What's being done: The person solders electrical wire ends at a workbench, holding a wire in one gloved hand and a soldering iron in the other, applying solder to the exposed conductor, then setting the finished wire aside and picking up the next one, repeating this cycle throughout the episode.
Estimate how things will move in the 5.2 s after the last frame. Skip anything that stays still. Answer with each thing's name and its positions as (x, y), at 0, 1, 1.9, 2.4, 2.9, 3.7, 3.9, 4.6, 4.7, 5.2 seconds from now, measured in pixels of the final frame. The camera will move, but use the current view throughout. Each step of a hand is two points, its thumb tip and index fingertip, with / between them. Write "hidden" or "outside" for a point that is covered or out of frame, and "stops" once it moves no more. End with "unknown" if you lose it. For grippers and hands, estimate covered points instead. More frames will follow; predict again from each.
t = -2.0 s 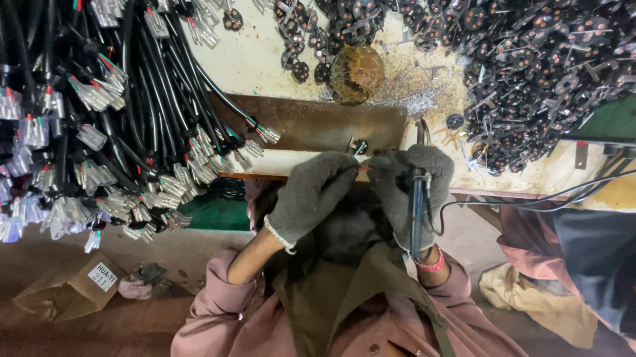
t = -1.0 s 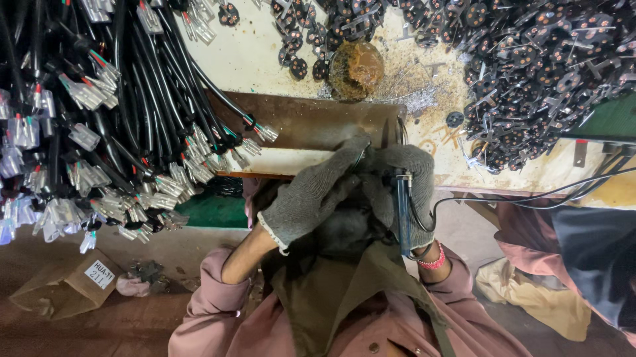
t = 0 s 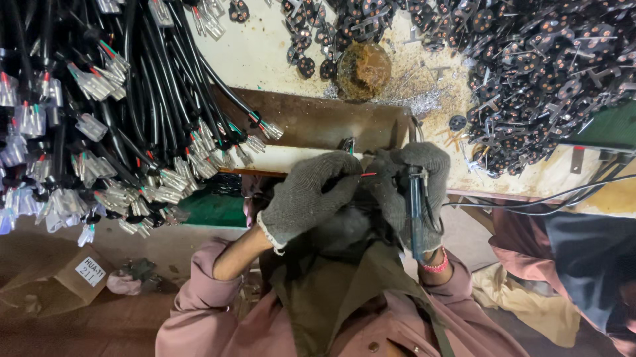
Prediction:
blue-handled soldering iron: (416, 188) (422, 197) (425, 188) (399, 184) (407, 180) (402, 178) (405, 183) (405, 176) (405, 176) (404, 208)
black cable with red and green wire ends: (356, 170) (364, 158) (333, 118) (363, 154) (363, 147) stops
left hand: (354, 182)/(355, 172) (357, 168)/(356, 161) (336, 137)/(334, 126) (351, 162)/(354, 152) (352, 148)/(355, 139) (357, 151)/(355, 143) stops
right hand: (381, 178)/(412, 157) (391, 176)/(404, 169) (394, 157)/(405, 154) (370, 160)/(390, 149) (370, 152)/(384, 142) (370, 156)/(376, 140) (371, 163)/(381, 137) (370, 162)/(376, 137) (369, 161)/(375, 136) (381, 184)/(391, 175)

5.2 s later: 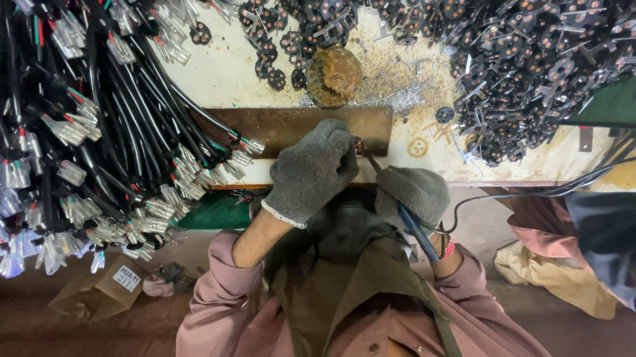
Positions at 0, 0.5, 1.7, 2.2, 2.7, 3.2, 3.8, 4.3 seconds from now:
blue-handled soldering iron: (401, 205) (390, 203) (393, 199) (399, 197) (430, 181) (470, 119) (420, 182) (403, 175)
black cable with red and green wire ends: (357, 147) (356, 147) (359, 144) (360, 145) (359, 143) (329, 145) stops
black contact disc with copper rivets: hidden hidden hidden hidden hidden hidden (400, 124) (434, 100)
left hand: (351, 150)/(347, 145) (352, 163)/(350, 144) (356, 166)/(354, 146) (356, 167)/(356, 146) (357, 163)/(355, 146) (325, 157)/(318, 151) (326, 153)/(324, 145) (327, 153)/(325, 144)
right hand: (376, 182)/(385, 172) (369, 203)/(377, 184) (375, 185)/(383, 178) (374, 184)/(385, 175) (406, 178)/(403, 178) (436, 94)/(444, 95) (394, 150)/(402, 141) (383, 160)/(378, 134)

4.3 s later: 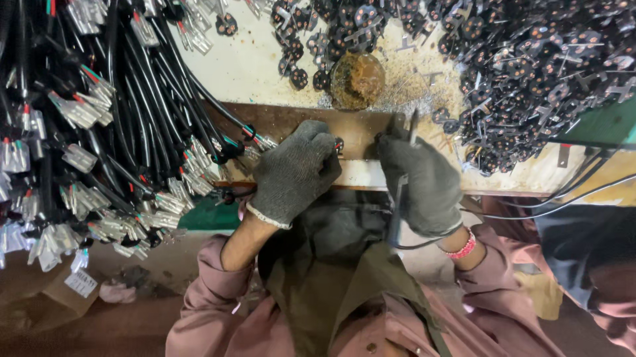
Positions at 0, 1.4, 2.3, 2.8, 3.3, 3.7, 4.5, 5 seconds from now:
blue-handled soldering iron: (402, 181) (404, 183) (390, 172) (441, 168) (437, 169) (395, 198) (409, 193) (419, 200)
black cable with red and green wire ends: hidden hidden hidden hidden hidden (355, 129) (356, 178) (353, 181)
left hand: (331, 156)/(331, 147) (340, 153)/(332, 153) (348, 174)/(345, 157) (453, 151)/(462, 109) (197, 109)/(172, 86) (370, 199)/(369, 165) (344, 193)/(344, 179) (346, 196)/(343, 182)
right hand: (383, 166)/(382, 140) (388, 161)/(392, 150) (370, 156)/(391, 147) (413, 143)/(409, 139) (420, 147)/(434, 136) (366, 194)/(368, 177) (369, 179)/(394, 162) (366, 185)/(368, 177)

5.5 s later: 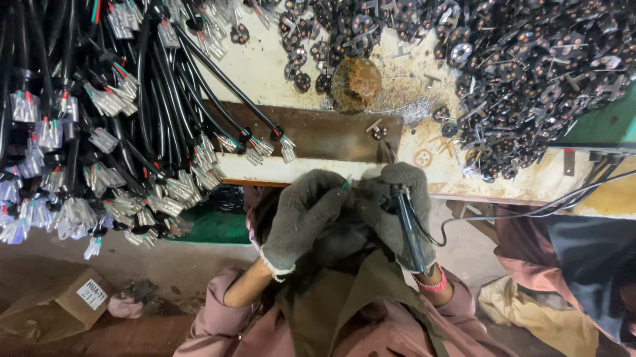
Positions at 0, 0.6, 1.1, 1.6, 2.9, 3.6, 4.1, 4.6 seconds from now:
blue-handled soldering iron: (404, 208) (421, 199) (421, 202) (417, 226) (407, 217) (406, 213) (405, 215) (398, 214)
black cable with red and green wire ends: (347, 185) (363, 195) (357, 196) (354, 215) (352, 153) (354, 156) stops
black contact disc with metal tab: (379, 132) (379, 132) (379, 132) (379, 132) (379, 132) (364, 130) stops
left hand: (344, 195)/(347, 188) (353, 196)/(353, 191) (348, 196)/(347, 191) (353, 208)/(353, 211) (348, 162)/(344, 153) (350, 168)/(346, 160) (354, 169)/(349, 159) (357, 175)/(353, 159)
right hand: (363, 206)/(384, 181) (380, 190)/(403, 171) (399, 189)/(406, 168) (390, 205)/(399, 215) (383, 198)/(389, 175) (381, 200)/(388, 181) (380, 203)/(389, 186) (373, 203)/(384, 186)

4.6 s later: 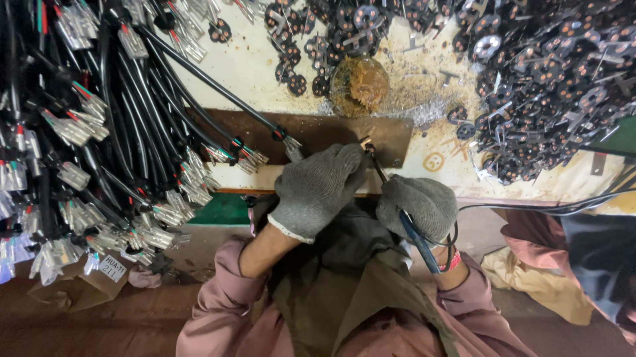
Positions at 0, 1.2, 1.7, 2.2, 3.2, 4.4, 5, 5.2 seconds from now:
blue-handled soldering iron: (404, 216) (405, 212) (405, 210) (407, 213) (484, 236) (381, 203) (425, 193) (422, 197)
black cable with red and green wire ends: (363, 151) (366, 150) (367, 149) (367, 150) (352, 155) (364, 150) (363, 177) (363, 175)
black contact disc with metal tab: (368, 148) (371, 152) (367, 146) (368, 143) (351, 181) (373, 167) (363, 175) (363, 171)
left hand: (361, 172)/(357, 155) (365, 166)/(361, 152) (364, 168)/(362, 154) (366, 176)/(362, 158) (352, 162)/(347, 156) (362, 158)/(352, 156) (356, 192)/(358, 175) (356, 184)/(358, 173)
right hand: (379, 203)/(390, 188) (381, 196)/(391, 184) (379, 199)/(391, 182) (384, 200)/(394, 186) (448, 210)/(451, 197) (370, 202)/(373, 184) (373, 184)/(381, 173) (375, 180)/(386, 166)

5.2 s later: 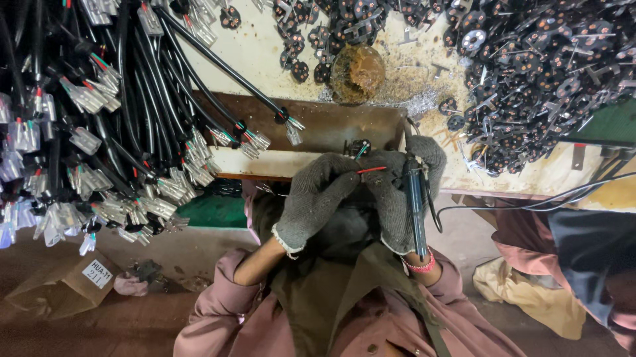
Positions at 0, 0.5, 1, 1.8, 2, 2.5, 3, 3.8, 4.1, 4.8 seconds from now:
blue-handled soldering iron: (415, 190) (421, 190) (422, 184) (411, 191) (422, 183) (416, 189) (415, 222) (428, 195) (444, 198) (431, 190)
black cable with red and green wire ends: (359, 169) (355, 163) (357, 161) (359, 161) (360, 165) (363, 167) (363, 188) (368, 173) (331, 136) (320, 43)
black contact disc with metal tab: (361, 149) (353, 141) (354, 146) (351, 142) (356, 145) (361, 152) (362, 153) (363, 155) (324, 121) (319, 35)
left hand: (352, 178)/(354, 167) (345, 174)/(343, 164) (350, 171)/(348, 161) (353, 169)/(349, 158) (353, 175)/(351, 163) (355, 172)/(354, 161) (357, 192)/(357, 198) (360, 182)/(358, 175) (335, 149)/(327, 143) (339, 76)/(331, 65)
right hand: (370, 174)/(381, 160) (394, 182)/(410, 157) (387, 168)/(417, 142) (375, 184)/(409, 159) (381, 181)/(410, 151) (375, 178)/(408, 152) (384, 206)/(383, 190) (380, 181)/(407, 162) (403, 167)/(440, 164) (402, 167)/(425, 163)

